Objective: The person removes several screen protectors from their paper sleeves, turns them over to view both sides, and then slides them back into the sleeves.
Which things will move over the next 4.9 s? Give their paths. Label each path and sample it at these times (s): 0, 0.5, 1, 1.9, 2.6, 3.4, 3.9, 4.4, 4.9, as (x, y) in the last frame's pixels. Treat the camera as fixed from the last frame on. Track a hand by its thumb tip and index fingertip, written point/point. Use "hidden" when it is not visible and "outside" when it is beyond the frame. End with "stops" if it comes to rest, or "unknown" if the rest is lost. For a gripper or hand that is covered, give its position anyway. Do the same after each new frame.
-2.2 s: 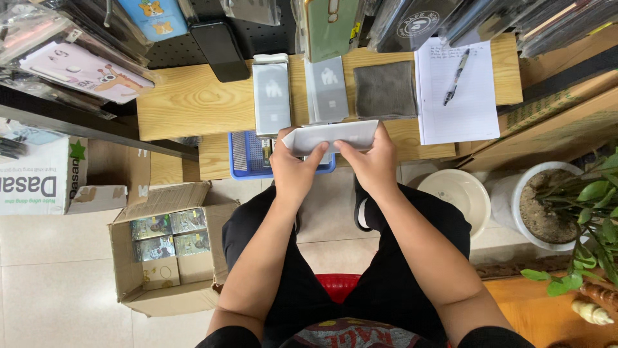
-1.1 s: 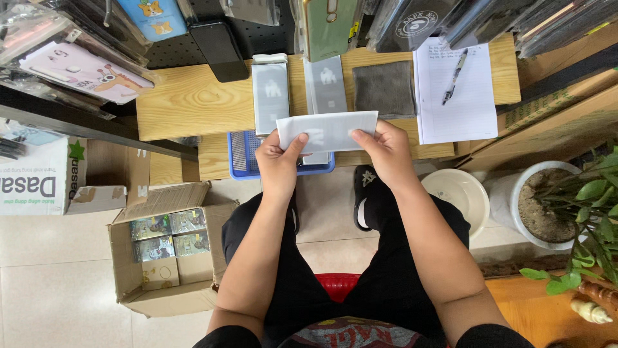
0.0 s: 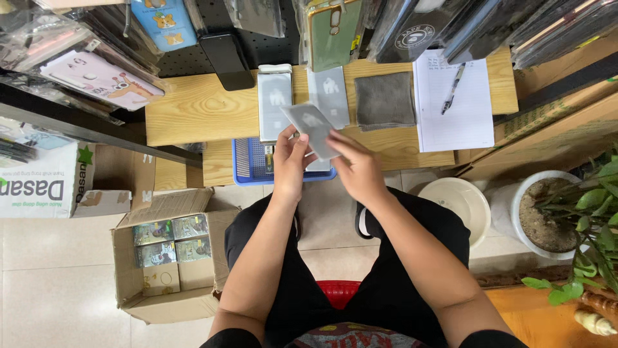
screen protector in white paper sleeve: (313, 130) (274, 101) (278, 98) (277, 104) stops
white paper sleeve: (329, 95) (329, 95) (329, 95) (329, 95) (335, 116) (312, 155) (318, 158) (354, 198) (362, 205)
black screen protector with gorilla logo: hidden hidden hidden hidden hidden hidden (318, 116) (364, 154) (404, 135)
left hand: (305, 139)/(301, 129) (267, 121)/(266, 112) (288, 133)/(270, 115) (331, 138)/(325, 141) (329, 144)/(324, 148) (307, 141)/(328, 138) (320, 149)/(343, 148) (345, 176)/(385, 194) (350, 177)/(395, 199)
right hand: (334, 155)/(326, 143) (322, 168)/(318, 155) (321, 174)/(317, 163) (338, 158)/(341, 155) (351, 147)/(356, 142) (317, 183)/(319, 197) (324, 189)/(318, 184) (393, 148)/(359, 119) (456, 115)/(426, 87)

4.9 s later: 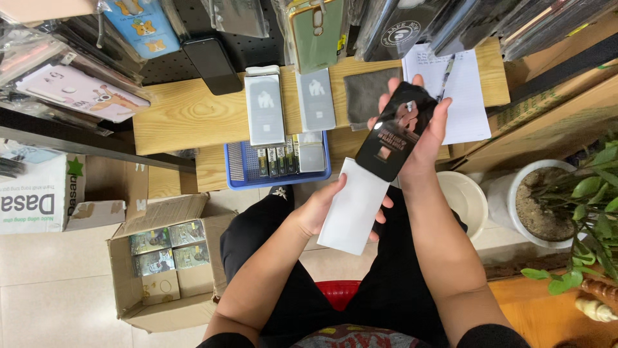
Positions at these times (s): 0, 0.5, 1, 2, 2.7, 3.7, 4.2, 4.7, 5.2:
white paper sleeve: (353, 207) (335, 199) (317, 186) (278, 155) (313, 186) (319, 190) (289, 159) (314, 183) (318, 185)
black screen protector with gorilla logo: (396, 131) (339, 181) (323, 172) (282, 150) (323, 177) (328, 179) (295, 150) (321, 172) (327, 178)
left hand: (342, 178)/(389, 197) (320, 154)/(365, 165) (299, 146)/(340, 150) (250, 129)/(299, 125) (309, 147)/(342, 153) (313, 153)/(346, 162) (267, 130)/(315, 133) (296, 143)/(325, 148) (313, 153)/(343, 160)
right hand: (448, 109)/(417, 82) (379, 140)/(348, 119) (339, 169)/(334, 127) (297, 236)/(275, 207) (349, 166)/(334, 130) (344, 177)/(322, 147) (304, 238)/(280, 205) (329, 193)/(306, 162) (337, 174)/(328, 131)

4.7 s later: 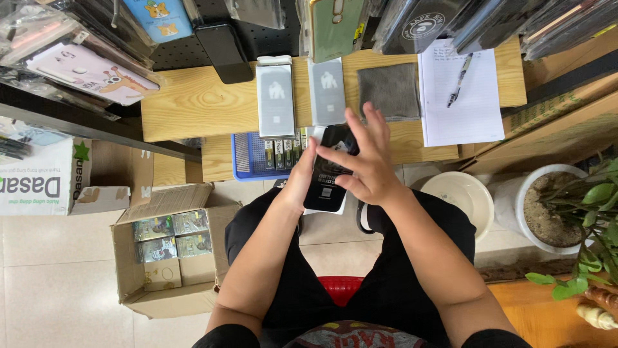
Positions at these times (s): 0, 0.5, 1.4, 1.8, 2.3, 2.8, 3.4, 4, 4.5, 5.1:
white paper sleeve: (323, 179) (326, 181) (321, 165) (302, 158) (284, 151) (294, 153) (289, 154) (301, 156) (301, 158) (330, 154)
black screen protector with gorilla logo: (330, 168) (336, 175) (316, 158) (290, 142) (282, 137) (292, 140) (285, 140) (299, 143) (316, 151) (342, 162)
left hand: (306, 138)/(335, 144) (324, 148)/(354, 157) (302, 135)/(325, 140) (270, 124)/(302, 125) (258, 126)/(288, 108) (257, 122)/(275, 100) (250, 123)/(271, 102) (267, 125)/(282, 108) (300, 131)/(301, 109) (356, 173)/(336, 122)
right hand: (339, 190)/(317, 157) (349, 171)/(342, 126) (345, 194)/(331, 143) (328, 228)/(307, 188) (312, 229)/(294, 191) (318, 219)/(301, 187) (332, 203)/(318, 171) (316, 219)/(302, 189) (328, 207)/(308, 183) (347, 157)/(349, 117)

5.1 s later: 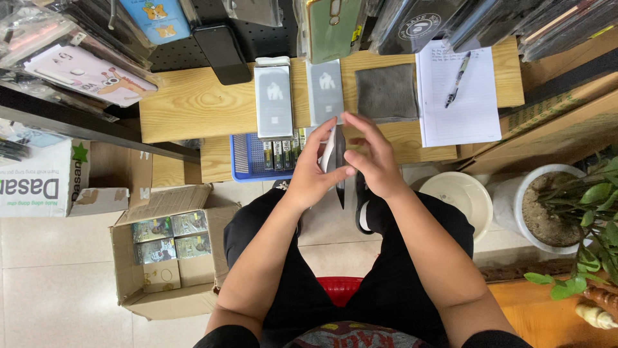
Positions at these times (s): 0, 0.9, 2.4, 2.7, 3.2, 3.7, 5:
white paper sleeve: (328, 155) (320, 165) (319, 155) (322, 164) (327, 170) (325, 169) (328, 150)
black screen protector with gorilla logo: (340, 162) (368, 168) (350, 154) (356, 159) (366, 172) (370, 164) (393, 132)
left hand: (354, 173)/(334, 123) (333, 158)/(323, 124) (322, 135)/(328, 111) (325, 137)/(331, 139) (339, 161)/(342, 153) (326, 150)/(342, 144) (322, 152)/(327, 145)
right hand: (345, 158)/(347, 118) (395, 149)/(357, 118) (370, 137)/(345, 108) (376, 140)/(348, 113) (397, 144)/(361, 120) (397, 134)/(365, 113) (441, 126)/(438, 101)

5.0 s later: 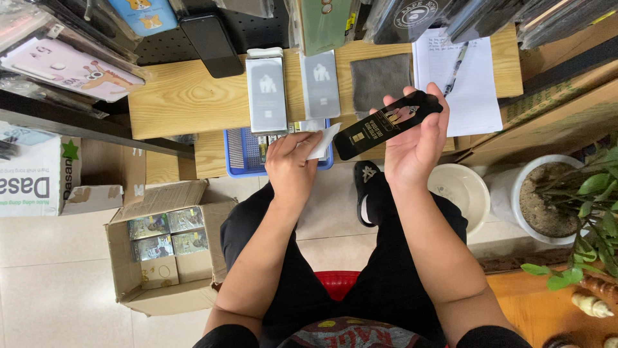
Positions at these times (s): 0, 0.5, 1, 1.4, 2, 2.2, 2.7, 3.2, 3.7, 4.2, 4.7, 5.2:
white paper sleeve: (322, 145) (326, 148) (326, 157) (329, 161) (328, 163) (326, 163) (309, 128) (327, 133) (325, 130) (322, 128) (326, 127) (326, 132)
black screen protector with gorilla logo: (387, 126) (376, 122) (333, 130) (332, 133) hidden hidden hidden hidden hidden hidden hidden hidden
left hand: (315, 147)/(321, 140) (321, 150)/(326, 142) (339, 156)/(333, 151) (340, 158)/(333, 151) (339, 155)/(333, 146) (341, 155)/(335, 145) (282, 131)/(278, 125) (325, 145)/(297, 127) (308, 138)/(300, 131) (300, 134)/(300, 130) (282, 124)/(301, 124) (320, 144)/(298, 130)
right hand: (437, 119)/(433, 92) (407, 121)/(420, 97) (340, 143)/(341, 119) (336, 150)/(336, 127) (334, 154)/(338, 145) (337, 149)/(341, 145) (335, 150)/(337, 147) (330, 145)/(354, 134) (342, 135)/(352, 130) (347, 132)/(349, 125) (342, 132)/(347, 125) (328, 144)/(353, 136)

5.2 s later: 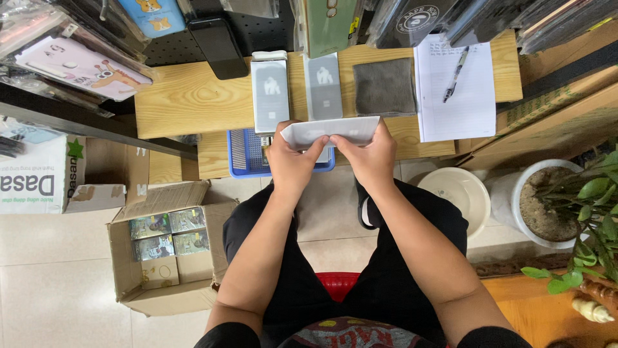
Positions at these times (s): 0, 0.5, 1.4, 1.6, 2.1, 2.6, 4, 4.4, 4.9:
white paper sleeve: (330, 132) (325, 127) (319, 110) (305, 112) (269, 94) stops
screen protector in white paper sleeve: (323, 86) (323, 86) (323, 86) (323, 86) (323, 86) (323, 86) (330, 115) (307, 150) (323, 157)
left hand: (324, 144)/(302, 131) (318, 140)/(300, 133) (295, 125)/(285, 113) (298, 124)/(286, 112) (267, 111)/(258, 100) (282, 109)/(267, 96) (308, 130)/(324, 126) (277, 133)/(343, 140) (295, 142)/(360, 156)
right hand: (332, 145)/(356, 138) (338, 134)/(353, 135) (346, 128)/(339, 118) (318, 152)/(313, 136) (328, 148)/(326, 136) (332, 151)/(329, 141) (345, 137)/(338, 143) (320, 180)/(315, 189) (318, 198)/(324, 189)

